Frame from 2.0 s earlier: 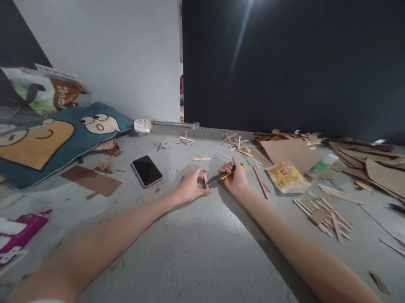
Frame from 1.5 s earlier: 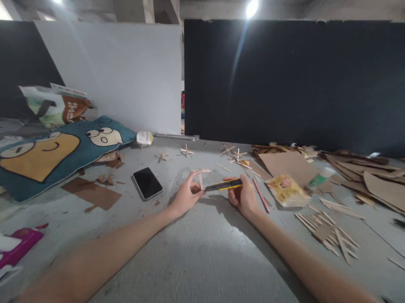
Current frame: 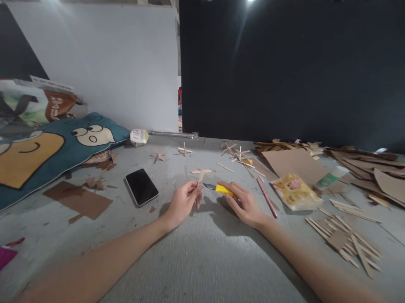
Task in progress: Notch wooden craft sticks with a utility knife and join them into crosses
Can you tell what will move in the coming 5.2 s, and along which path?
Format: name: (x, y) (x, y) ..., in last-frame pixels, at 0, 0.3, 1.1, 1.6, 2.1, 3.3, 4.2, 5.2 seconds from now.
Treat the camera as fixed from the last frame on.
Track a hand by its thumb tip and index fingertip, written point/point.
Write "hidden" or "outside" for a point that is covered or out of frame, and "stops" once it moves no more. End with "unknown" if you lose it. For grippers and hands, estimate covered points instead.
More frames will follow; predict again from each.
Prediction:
wooden craft stick: (200, 179) (200, 179) (203, 182) (201, 190) stops
yellow and black utility knife: (223, 189) (222, 190) (220, 193) (214, 198) (211, 200) stops
left hand: (204, 185)/(201, 193) (204, 184)/(201, 193) (199, 186)/(201, 194) (198, 191)/(201, 193) stops
right hand: (225, 195)/(216, 186) (224, 193)/(215, 186) (222, 197)/(215, 190) (218, 202)/(213, 193) (217, 207)/(209, 193) (215, 212)/(208, 192) (215, 213)/(208, 193) (216, 208)/(209, 192)

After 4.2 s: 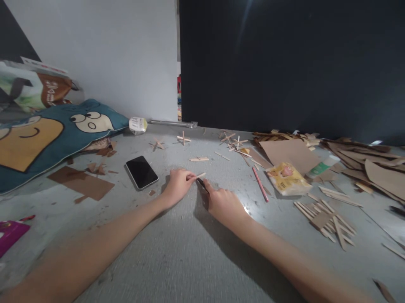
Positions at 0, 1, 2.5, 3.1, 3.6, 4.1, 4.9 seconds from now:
wooden craft stick: (199, 176) (198, 176) (191, 163) (200, 169) (200, 169) (203, 173) (201, 173)
yellow and black utility knife: (206, 189) (208, 187) (217, 180) stops
left hand: (195, 177)/(197, 180) (196, 177)/(198, 179) (193, 167)/(193, 171) (202, 176)/(202, 186) (202, 175)/(201, 185) (203, 176)/(200, 188) (198, 183)/(207, 182)
right hand: (210, 197)/(204, 179) (211, 193)/(205, 179) (217, 183)/(211, 173) (217, 184)/(209, 174) stops

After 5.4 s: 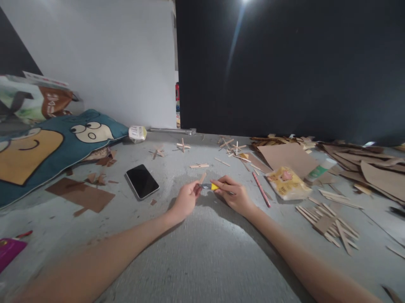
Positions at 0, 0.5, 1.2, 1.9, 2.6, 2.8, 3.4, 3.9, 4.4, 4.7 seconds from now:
left hand: (201, 190)/(205, 190) (201, 192)/(206, 188) (199, 190)/(203, 192) (200, 187)/(199, 191) (201, 188)/(201, 191) (199, 189)/(195, 192) (201, 182)/(201, 193) (203, 188)/(206, 192) (200, 185)/(201, 194) (202, 192)/(205, 194)

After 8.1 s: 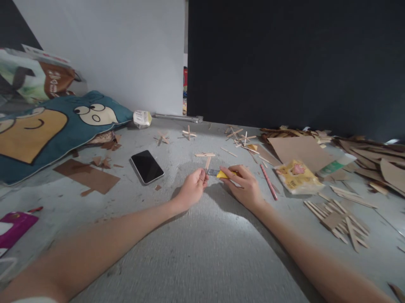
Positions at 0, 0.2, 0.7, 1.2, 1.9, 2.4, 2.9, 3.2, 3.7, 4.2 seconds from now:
wooden craft stick: (207, 165) (206, 165) (210, 166) (209, 165) (208, 180) (209, 186) stops
yellow and black utility knife: (225, 175) (225, 178) (227, 176) (227, 176) (233, 168) (225, 184) (222, 184) (222, 184) (220, 184) hidden
left hand: (207, 169)/(206, 181) (207, 169)/(206, 180) (209, 169)/(209, 182) (207, 169)/(209, 180) (208, 184)/(202, 193) (213, 195)/(214, 183) stops
right hand: (224, 178)/(217, 169) (225, 181)/(216, 172) (228, 177)/(218, 175) (226, 177)/(218, 174) (230, 170)/(227, 169) (223, 186)/(228, 190) (221, 187)/(225, 189) (220, 187)/(224, 188) (223, 188)/(222, 186) unknown

